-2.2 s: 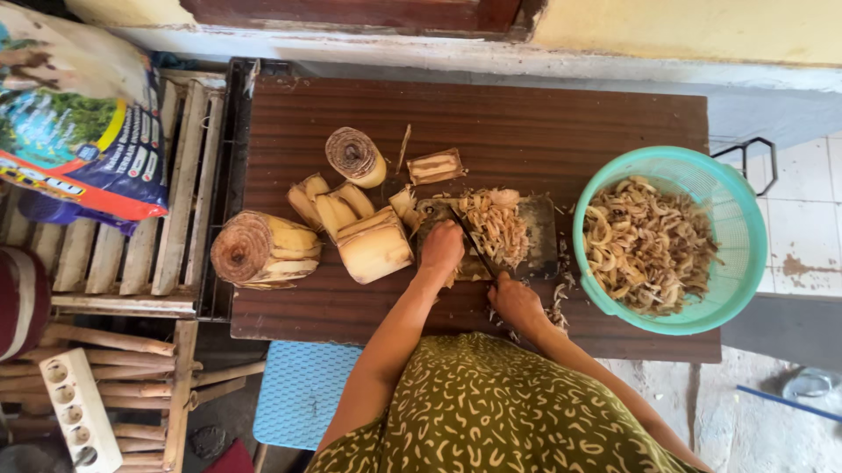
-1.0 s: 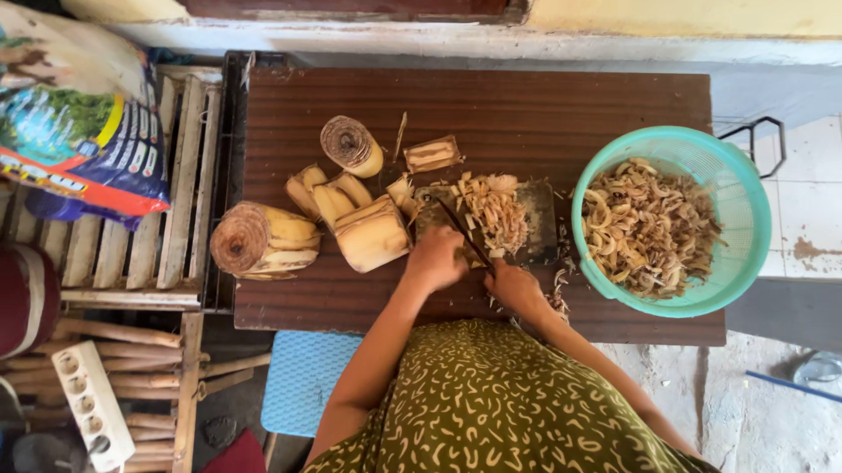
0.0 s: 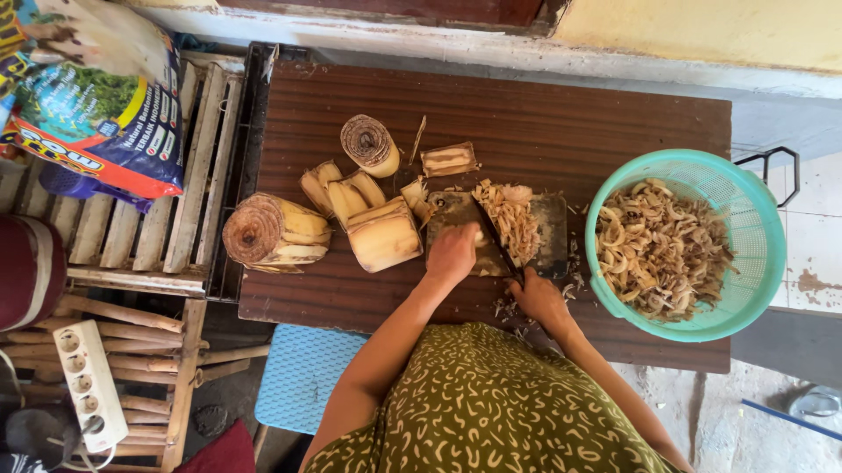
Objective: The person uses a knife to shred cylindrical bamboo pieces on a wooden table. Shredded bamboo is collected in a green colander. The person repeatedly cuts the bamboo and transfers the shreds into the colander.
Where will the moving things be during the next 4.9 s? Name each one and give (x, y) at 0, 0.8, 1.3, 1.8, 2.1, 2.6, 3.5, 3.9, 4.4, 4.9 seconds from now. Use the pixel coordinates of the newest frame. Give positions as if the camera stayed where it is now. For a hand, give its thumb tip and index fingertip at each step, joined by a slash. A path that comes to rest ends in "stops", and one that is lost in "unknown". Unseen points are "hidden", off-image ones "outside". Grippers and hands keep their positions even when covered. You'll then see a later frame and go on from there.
dark-bladed knife: (496, 239) (494, 237) (491, 233) (484, 226) (492, 233) (483, 235) (490, 242) (482, 232) (491, 240) (488, 238)
small pale bamboo piece: (474, 236) (474, 228) (472, 224) stops
right hand: (513, 282)/(529, 281) (508, 286)/(522, 283) (505, 279)/(518, 274) (494, 266)/(508, 264) (510, 283)/(521, 282) (502, 277)/(515, 275) (508, 283)/(522, 281) (496, 274)/(504, 275) (516, 287)/(528, 286) (506, 286)/(516, 284)

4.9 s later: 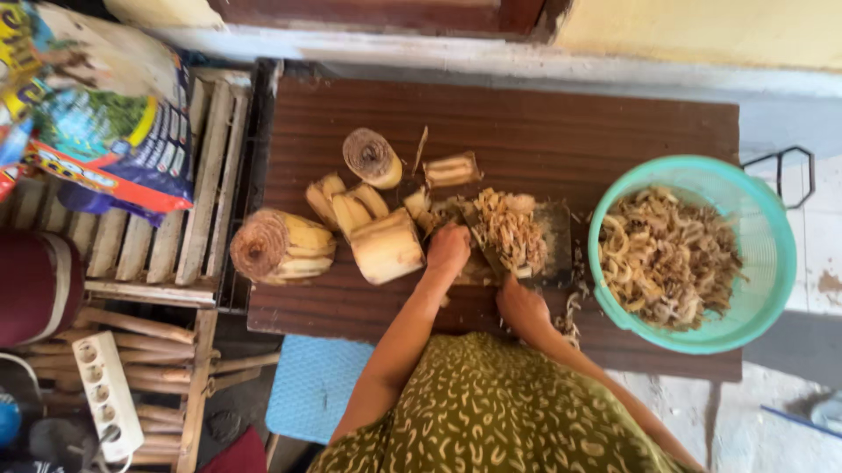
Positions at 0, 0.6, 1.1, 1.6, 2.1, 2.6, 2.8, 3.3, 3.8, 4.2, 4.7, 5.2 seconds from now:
dark-bladed knife: (487, 250) (489, 256) (476, 246) (484, 259) (468, 220) (492, 204) (495, 203) (493, 223) (472, 227) (470, 224) (462, 225) (474, 234)
small pale bamboo piece: (464, 236) (467, 239) (461, 238) (460, 236) (464, 240) (475, 217) (482, 215) (472, 244) (466, 250) (466, 249) (461, 247) (463, 239)
left hand: (463, 238)/(465, 240) (461, 241)/(466, 238) (463, 240)/(464, 240) (462, 238)/(464, 241) (466, 239)/(466, 237) (481, 214)/(476, 184) (485, 218)/(484, 190) (471, 234)/(465, 207) (468, 253)/(465, 246) (465, 251)/(467, 251) (466, 247)/(467, 247) (463, 244)/(464, 246)
right hand: (506, 297)/(516, 295) (506, 302)/(515, 298) (492, 291)/(506, 291) (507, 311)/(524, 298) (485, 264)/(497, 255) (497, 247)/(504, 239) (501, 248)/(508, 239) (492, 266)/(497, 257) (483, 270)/(495, 263) (481, 269)/(492, 260) (480, 268)/(493, 265) (496, 268)/(501, 269)

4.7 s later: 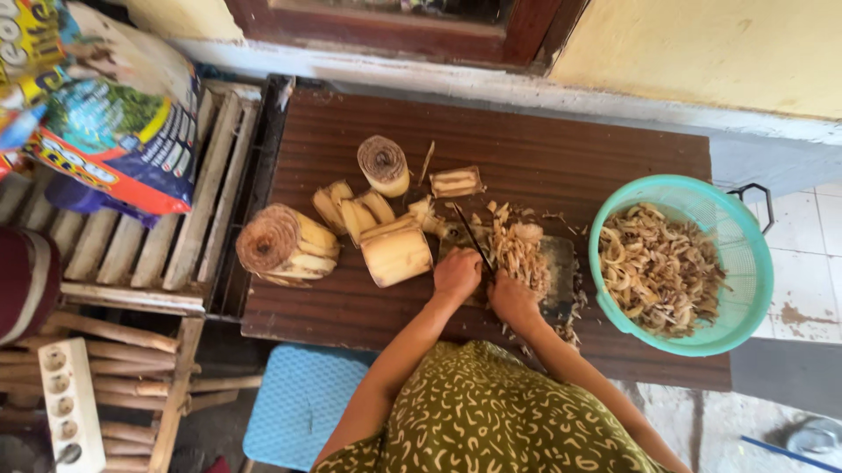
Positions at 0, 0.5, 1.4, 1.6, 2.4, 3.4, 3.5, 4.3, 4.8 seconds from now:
dark-bladed knife: (474, 240) (483, 250) (492, 255) (492, 245) (491, 258) (493, 250) (490, 242) (498, 268) (490, 260)
right hand: (491, 282)/(503, 280) (505, 283)/(510, 285) (503, 279)/(512, 276) (501, 275)/(511, 268) (499, 280)/(511, 268) (514, 287)/(524, 279) (510, 281)/(525, 270) (513, 299)/(526, 299) (497, 284)/(510, 283)

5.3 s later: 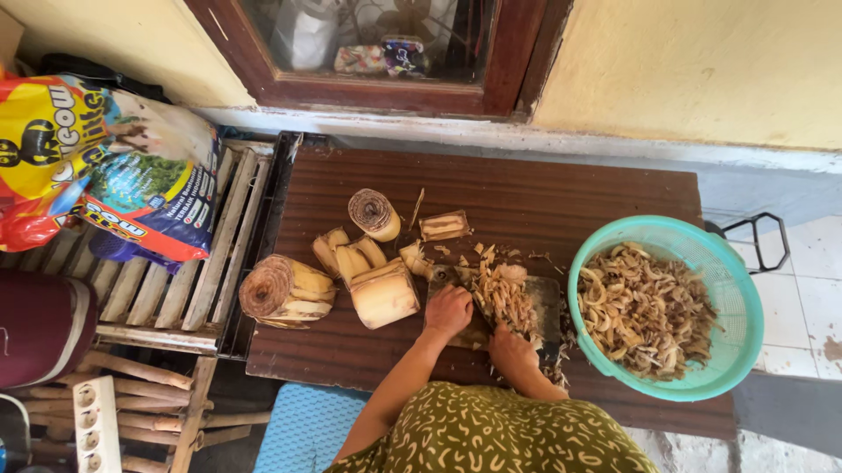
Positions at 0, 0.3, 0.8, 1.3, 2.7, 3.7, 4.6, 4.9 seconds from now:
dark-bladed knife: (479, 310) (483, 300) (489, 306) (468, 287) (465, 280) (478, 293) (466, 280) (468, 278)
left hand: (470, 300)/(467, 300) (466, 302)/(466, 303) (481, 319)/(465, 293) (471, 313)/(464, 296) (465, 303)/(461, 290) stops
right hand: (493, 339)/(504, 337) (502, 343)/(515, 344) (506, 337)/(518, 328) (487, 330)/(500, 328) (475, 316)/(488, 320) (481, 323)/(491, 315) (477, 316)/(489, 320) (482, 320)/(494, 323)

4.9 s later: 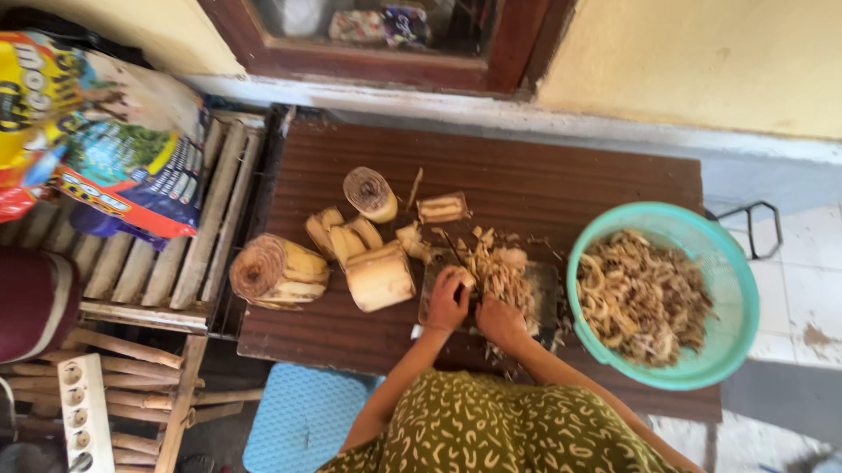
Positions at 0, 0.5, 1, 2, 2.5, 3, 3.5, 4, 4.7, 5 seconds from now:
dark-bladed knife: (464, 265) (473, 282) (463, 267) (471, 278) (461, 272) (467, 283) (480, 299) (475, 280) (475, 285) (471, 287)
small pale bamboo piece: (464, 279) (460, 280) (459, 281) (458, 281) (456, 279) (456, 280) (454, 279) (459, 277) (460, 276) (443, 281)
left hand: (466, 290)/(462, 276) (461, 285)/(458, 273) (463, 286)/(460, 274) (460, 285)/(454, 273) (462, 284)/(454, 272) (462, 284)/(453, 272) (458, 281)/(450, 271) (472, 296)/(457, 272) (468, 287)/(453, 269) (452, 283)/(438, 263)
right hand: (479, 307)/(491, 311) (491, 318)/(504, 319) (480, 311)/(493, 315) (488, 311)/(494, 317) (477, 309)/(490, 309) (474, 310)/(487, 311) (493, 335)/(507, 333) (491, 317)/(502, 319) (491, 322)/(500, 333) (486, 324)/(492, 332)

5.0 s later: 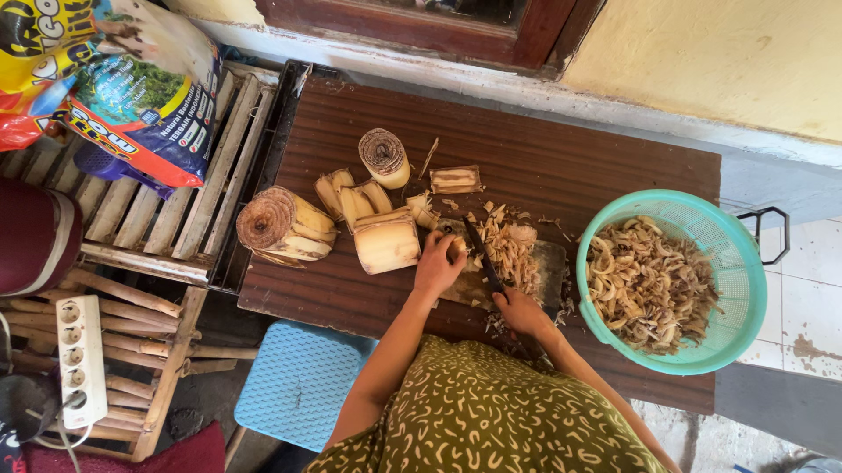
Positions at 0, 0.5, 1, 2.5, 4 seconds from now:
dark-bladed knife: (483, 256) (475, 253) (469, 242) (471, 251) (472, 257)
left hand: (464, 251)/(452, 230) (465, 251)/(455, 237) (466, 251)/(458, 241) (466, 250)/(460, 244) (467, 254)/(458, 251)
right hand: (494, 294)/(499, 303) (488, 293)/(498, 298) (479, 283)/(491, 289) (482, 293)/(490, 301) (483, 294)/(493, 299)

